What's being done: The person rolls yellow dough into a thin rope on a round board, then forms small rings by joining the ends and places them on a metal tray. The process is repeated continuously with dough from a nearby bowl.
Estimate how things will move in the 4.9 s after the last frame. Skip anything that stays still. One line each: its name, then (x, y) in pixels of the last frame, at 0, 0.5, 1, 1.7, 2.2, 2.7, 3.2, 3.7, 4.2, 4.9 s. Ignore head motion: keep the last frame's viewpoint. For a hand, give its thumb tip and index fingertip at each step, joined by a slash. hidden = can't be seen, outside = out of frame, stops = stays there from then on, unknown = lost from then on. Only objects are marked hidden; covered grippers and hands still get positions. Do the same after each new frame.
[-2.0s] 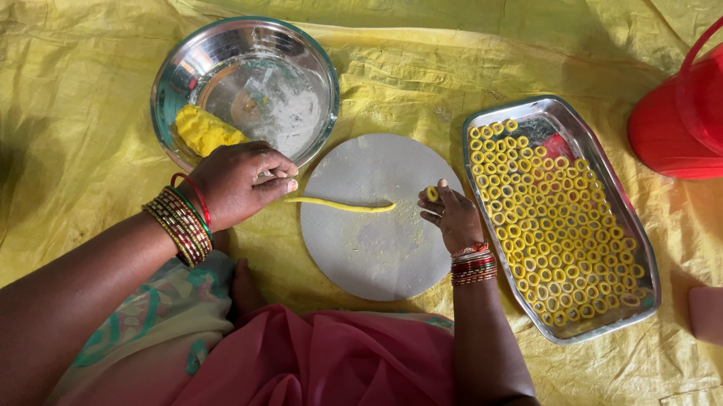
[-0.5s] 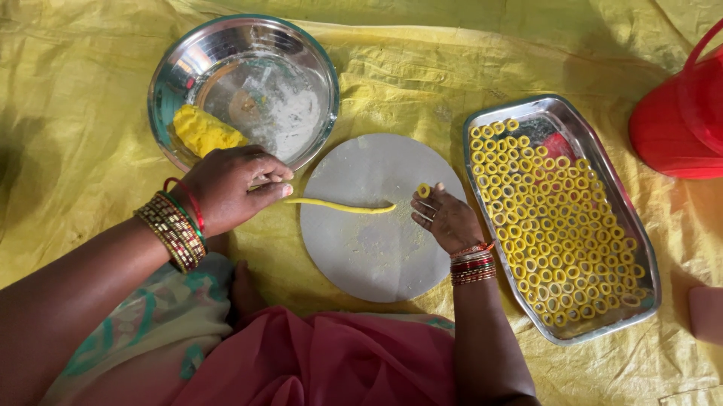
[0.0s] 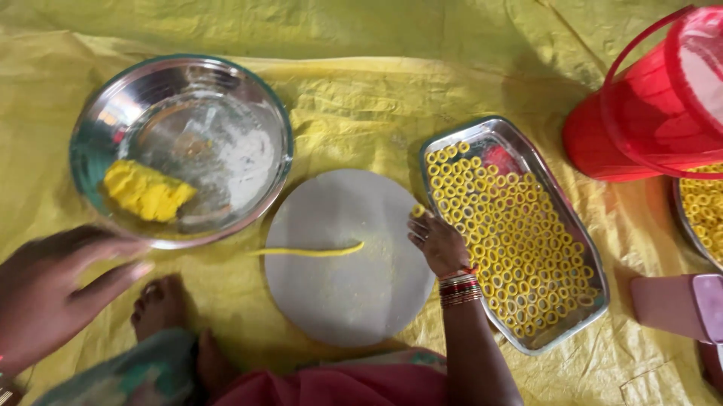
small yellow dough ring: (418, 211) (494, 150) hidden hidden hidden hidden hidden hidden hidden hidden
left hand: (138, 271)/(134, 250) (121, 303)/(117, 294) (119, 306)/(113, 300) (124, 313)/(115, 311) (115, 309)/(102, 308) (79, 247)/(64, 240) (95, 254)/(87, 239) (68, 244)/(61, 242) (90, 241)/(74, 231) (98, 239)/(89, 229)
right hand: (433, 220)/(423, 214) (499, 145)/(495, 140) (502, 167)/(493, 159) (496, 168)/(500, 159) (494, 181)/(493, 172) (361, 245)/(359, 239) (340, 211)/(346, 190) (315, 236)/(324, 202) (324, 246)/(336, 216) (325, 235)/(330, 200)

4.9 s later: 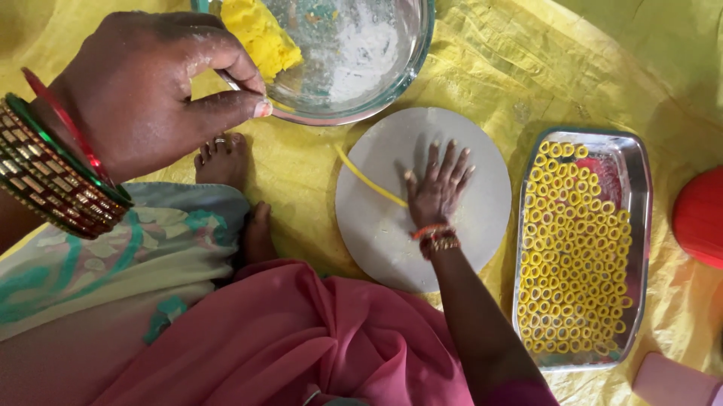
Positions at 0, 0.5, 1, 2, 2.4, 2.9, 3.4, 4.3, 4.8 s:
yellow dough rope: (386, 194) (380, 201) (383, 205) (379, 201) (390, 184) (394, 174) (384, 196) (404, 162) (417, 172)
left hand: (260, 108)/(251, 86) (255, 107)/(248, 85) (257, 107)/(249, 87) (260, 114)/(251, 97) (260, 118)/(252, 105) (259, 120)/(253, 105) (255, 121)/(247, 99) (286, 141)/(281, 126) (400, 205)/(389, 193)
right hand: (409, 175)/(437, 144) (406, 175)/(431, 143) (423, 178)/(449, 152) (401, 184)/(427, 157) (423, 175)/(450, 147) (433, 182)/(458, 156) (412, 189)/(436, 157) (450, 195)/(456, 187) (433, 208)/(434, 200)

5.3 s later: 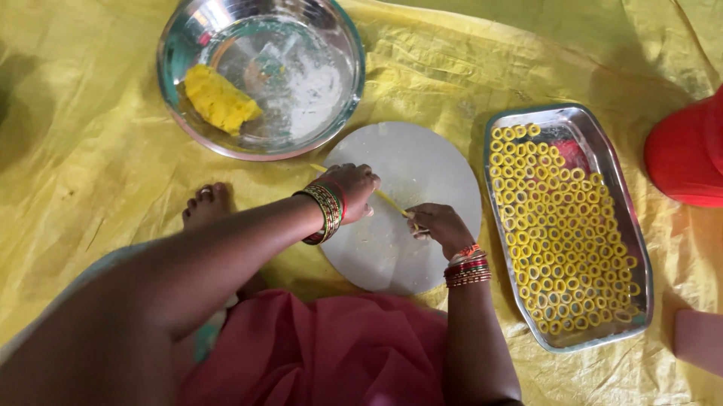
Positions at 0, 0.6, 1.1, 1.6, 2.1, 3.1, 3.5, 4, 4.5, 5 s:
yellow dough rope: (382, 195) (387, 188) (347, 183) (345, 182) (350, 185) (390, 206) stops
small yellow dough ring: hidden hidden (406, 185) (402, 194) (436, 183) (443, 187) (444, 188) (449, 184) (457, 188) (443, 205)
left hand: (368, 212)/(372, 190) (389, 193)/(388, 186) (395, 204)/(393, 198) (395, 198)/(392, 197) (410, 194)/(410, 174) (432, 182)/(439, 175) (438, 185)/(437, 178) (448, 182)/(443, 177) (452, 190)/(449, 182) (442, 202)/(435, 197)
right hand: (413, 217)/(407, 216) (416, 209)/(414, 211) (412, 193)/(406, 187) (404, 201)/(407, 191) (449, 185)/(440, 185) (449, 192)/(444, 189) (455, 191)/(445, 186) (459, 184)/(453, 182) (473, 192)/(458, 187) (453, 211)/(447, 201)

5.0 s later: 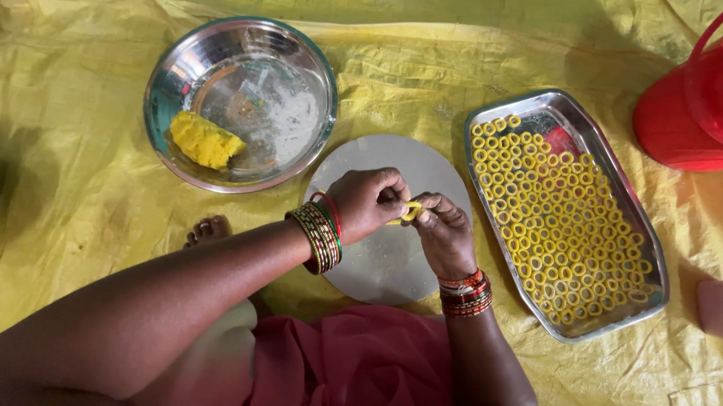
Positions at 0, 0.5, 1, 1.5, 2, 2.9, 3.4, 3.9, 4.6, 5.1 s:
small yellow dough ring: (411, 210) (418, 206) (409, 205) (406, 206) (413, 192) (508, 136) (542, 116) (546, 126) (541, 117) (539, 120)
left hand: (407, 206)/(401, 203) (419, 198)/(414, 196) (408, 202)/(405, 198) (406, 203)/(402, 200) (392, 196)/(385, 180) (207, 208)/(204, 201) (206, 209)/(203, 202) (210, 213)/(207, 205) (207, 213)/(205, 204) (214, 206)/(212, 200)
right hand: (425, 214)/(417, 206) (431, 207)/(422, 198) (425, 206)/(415, 200) (424, 206)/(413, 202) (428, 199)/(422, 195) (554, 119)/(557, 115) (556, 124)/(559, 116) (565, 128)/(561, 122) (565, 120)/(562, 111) (553, 132)/(579, 106)

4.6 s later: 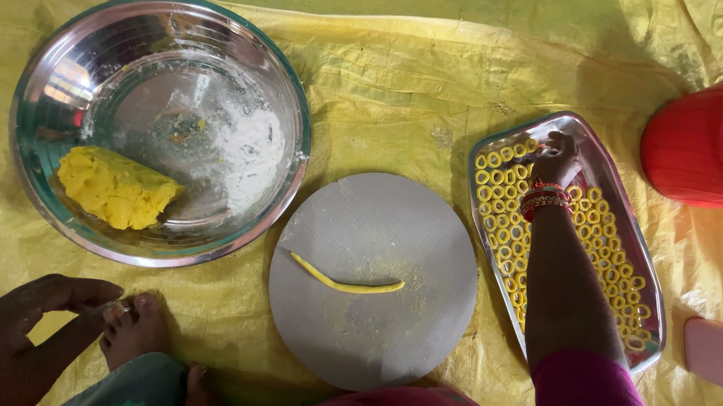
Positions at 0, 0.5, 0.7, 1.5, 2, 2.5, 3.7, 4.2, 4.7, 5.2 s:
yellow dough rope: (343, 288) (343, 288) (343, 288) (347, 290) (362, 322) (382, 290) (394, 276) stops
left hand: (113, 314)/(106, 292) (124, 313)/(119, 295) (131, 313)/(127, 288) (338, 355)/(333, 327) (366, 345)/(369, 289) (382, 300)/(377, 286) (352, 299)/(352, 268) (367, 297)/(359, 256) (369, 295)/(355, 251) (373, 294)/(356, 251)
right hand: (551, 145)/(550, 134) (538, 156)/(569, 132) (531, 172)/(532, 162) (387, 302)/(390, 292) (380, 338)/(379, 324) (405, 315)/(406, 292) (454, 270)/(446, 260) (429, 238)/(455, 210) (417, 238)/(444, 209) (430, 237)/(452, 209)

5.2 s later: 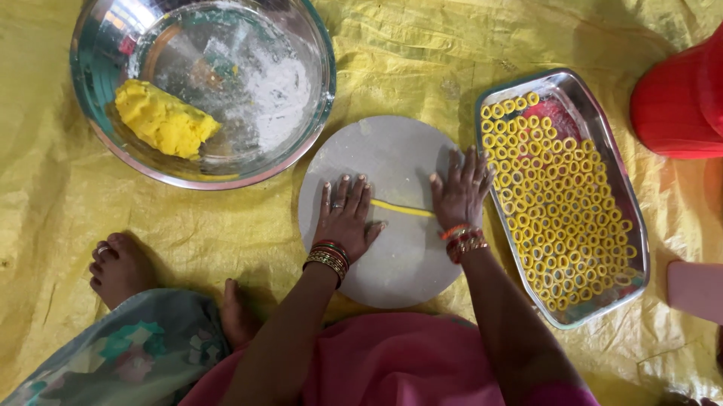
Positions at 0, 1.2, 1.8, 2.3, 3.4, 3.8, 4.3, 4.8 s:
yellow dough rope: (398, 209) (388, 208) (377, 221) (379, 218) (395, 212) (391, 206) (399, 203) (406, 218)
left hand: (381, 226)/(365, 186) (382, 230)/(371, 191) (380, 227)/(370, 187) (380, 227)/(372, 190) (380, 226)/(369, 188) (381, 226)/(370, 186) (379, 222)/(369, 179) (351, 231)/(360, 184)
right hand: (435, 176)/(457, 150) (402, 188)/(423, 154) (389, 218)/(402, 178) (390, 212)/(402, 172) (432, 186)/(455, 155) (407, 180)/(424, 142) (441, 186)/(459, 165) (455, 240)/(450, 232)

